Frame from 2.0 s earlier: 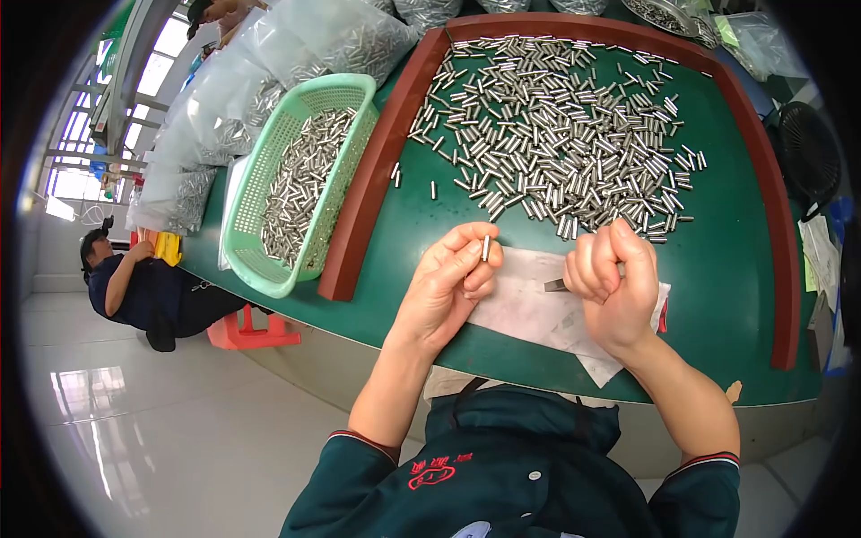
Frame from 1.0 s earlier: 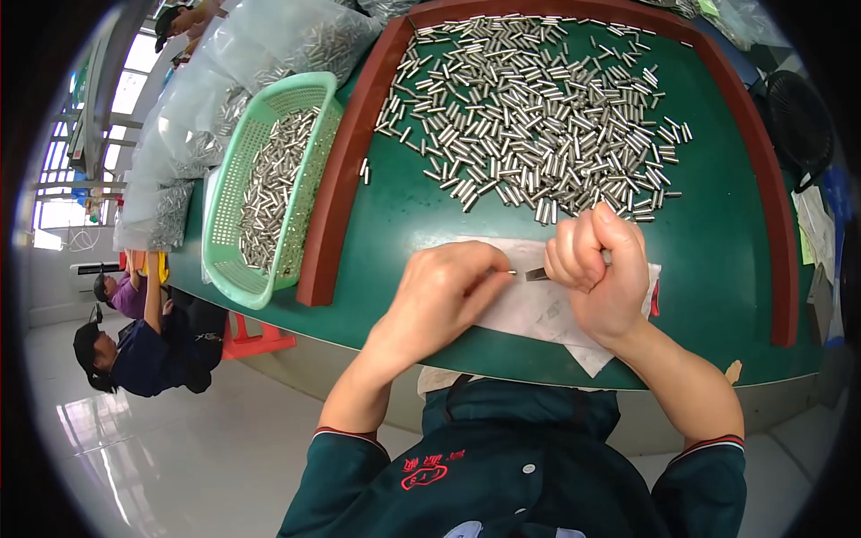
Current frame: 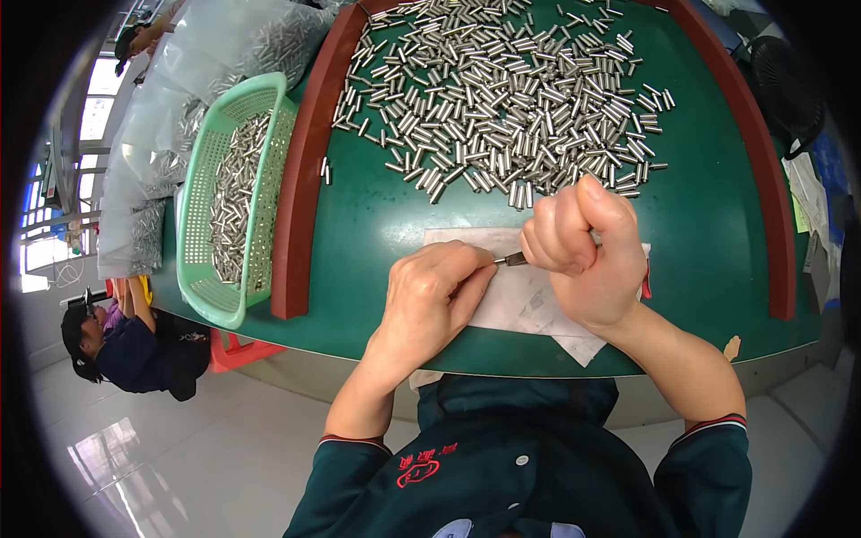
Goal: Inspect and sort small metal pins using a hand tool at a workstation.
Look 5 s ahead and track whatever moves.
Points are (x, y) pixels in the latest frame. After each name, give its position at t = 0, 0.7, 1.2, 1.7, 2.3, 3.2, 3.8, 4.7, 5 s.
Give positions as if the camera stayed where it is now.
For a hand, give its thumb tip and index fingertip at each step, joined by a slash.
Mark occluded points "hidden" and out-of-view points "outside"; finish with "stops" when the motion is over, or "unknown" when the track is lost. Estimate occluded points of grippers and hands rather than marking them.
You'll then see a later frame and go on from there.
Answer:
flat metal hand tool: (515, 260) (515, 262) (517, 263) (516, 260) hidden hidden hidden (541, 262) (535, 260)
small steel pin: (499, 261) (499, 258) (430, 229) hidden hidden hidden hidden hidden hidden
small steel pin: (437, 192) (437, 192) (437, 192) (437, 192) (499, 255) (503, 255) (502, 255) (444, 220) (438, 221)
left hand: (483, 272)/(478, 268) (479, 269)/(473, 268) (415, 228)/(436, 211) (419, 218)/(426, 221) (479, 261)/(475, 254) (482, 265)/(478, 258) (485, 262)/(479, 262) (431, 222)/(449, 202) (426, 220)/(449, 202)
right hand: (585, 179)/(588, 254) (550, 212)/(563, 274) (571, 184)/(579, 256) (570, 181)/(582, 253) unknown

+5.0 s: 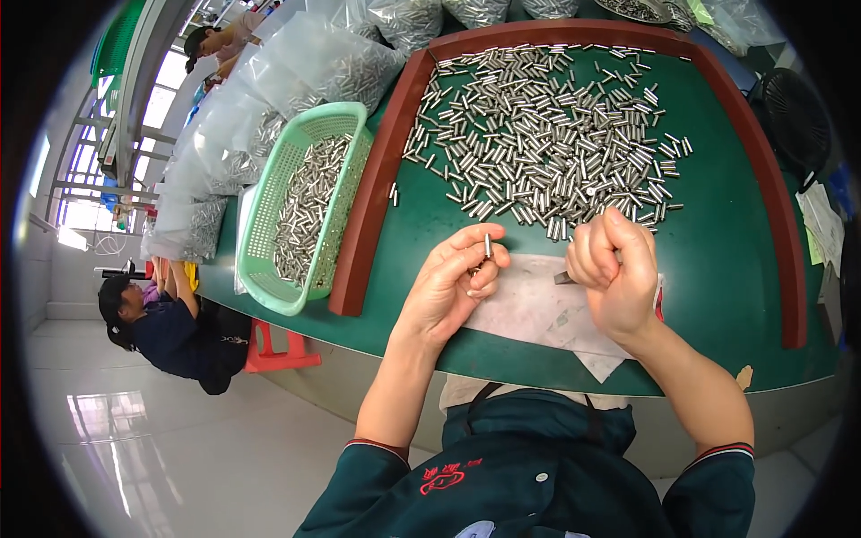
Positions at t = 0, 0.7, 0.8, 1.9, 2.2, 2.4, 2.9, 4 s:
small steel pin: hidden (487, 216) (486, 216) (539, 276) (542, 276) (541, 274) (496, 263) hidden
left hand: (477, 244)/(497, 231) (475, 227)/(468, 226) (477, 229)/(469, 227) (522, 282)/(522, 277) (523, 284)/(521, 281) (523, 283)/(522, 280) (481, 264)/(486, 260) (489, 216)/(479, 208)

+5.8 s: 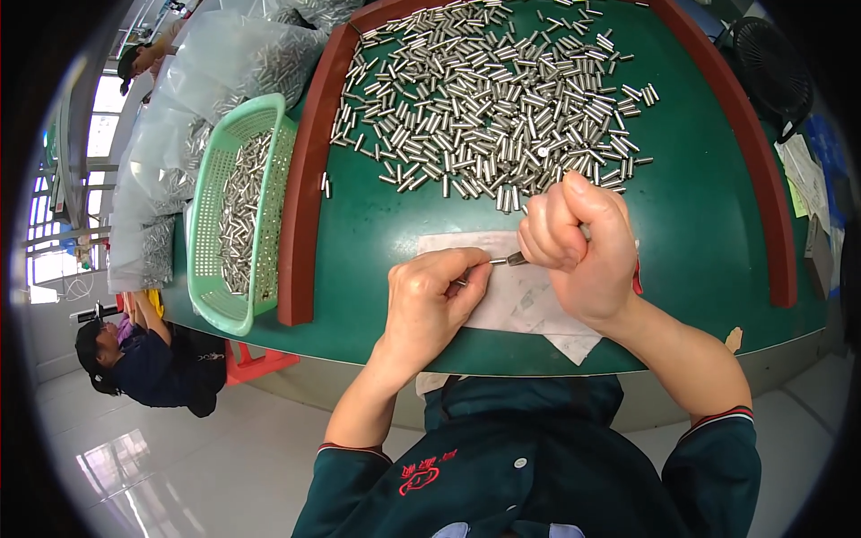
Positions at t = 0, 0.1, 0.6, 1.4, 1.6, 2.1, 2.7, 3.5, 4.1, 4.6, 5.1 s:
small steel pin: (498, 261) (496, 262) (496, 262) (499, 262) (499, 264) (494, 258) (444, 236) hidden hidden hidden hidden
small steel pin: hidden hidden hidden hidden hidden hidden (416, 183) (416, 182) (496, 259) stops
left hand: (480, 268)/(477, 262) (479, 269)/(476, 263) (480, 270)/(478, 262) (482, 272)/(479, 266) (483, 273)/(479, 267) (477, 269)/(473, 263) (432, 238)/(446, 220) (409, 191)/(403, 195) (481, 264)/(473, 262) unknown
right hand: (564, 179)/(580, 252) (564, 179)/(580, 252) (563, 180)/(578, 257) (574, 177)/(582, 253) (563, 189)/(573, 266) (538, 202)/(552, 268) (549, 186)/(566, 257) (551, 182)/(568, 252) (561, 174)/(574, 249) unknown

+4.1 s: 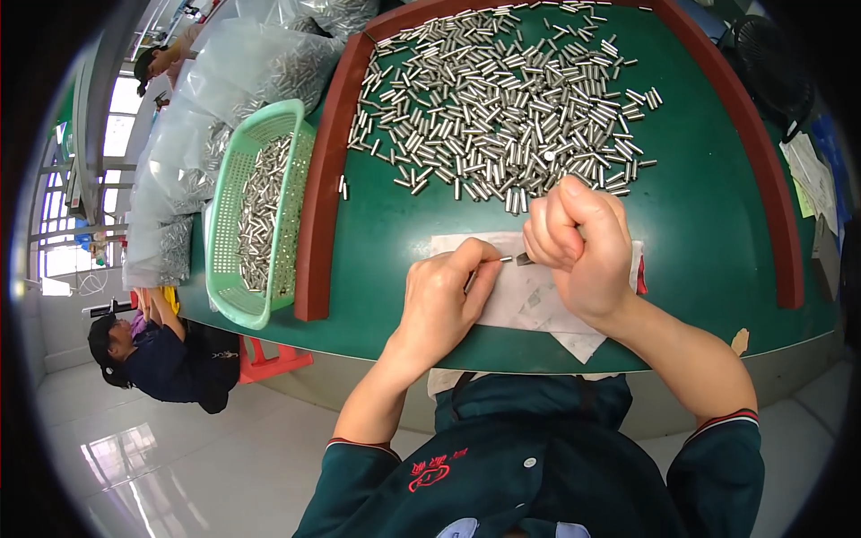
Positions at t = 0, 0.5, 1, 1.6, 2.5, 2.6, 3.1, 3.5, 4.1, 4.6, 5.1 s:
small steel pin: (506, 260) (507, 260) (508, 260) (456, 245) hidden hidden hidden hidden hidden hidden hidden
small steel pin: (420, 187) (420, 187) (420, 187) (420, 187) (420, 187) (422, 185) (467, 223) (504, 255) stops

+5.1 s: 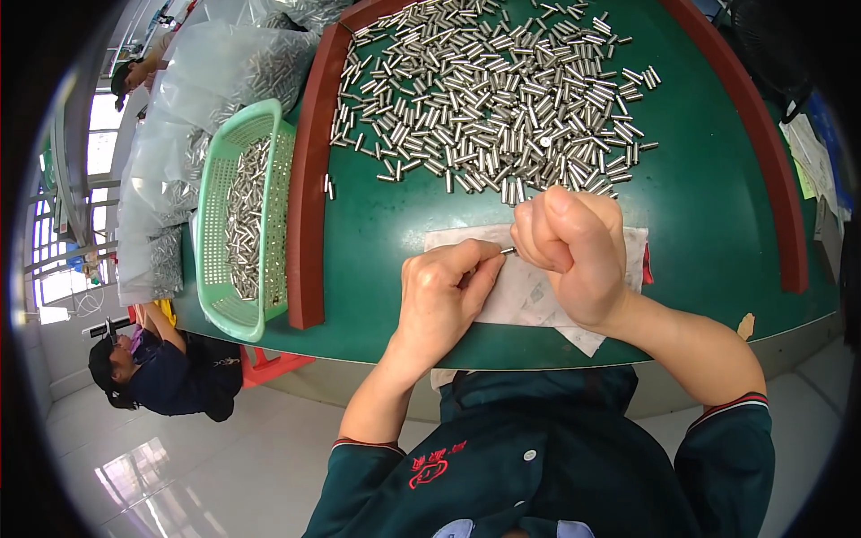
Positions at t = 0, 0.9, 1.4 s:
small steel pin: (507, 250) (445, 239) hidden
left hand: (491, 261)/(487, 257) (435, 234)/(461, 219) (205, 231)/(182, 216)
right hand: (551, 193)/(569, 258) (560, 171)/(577, 242) unknown

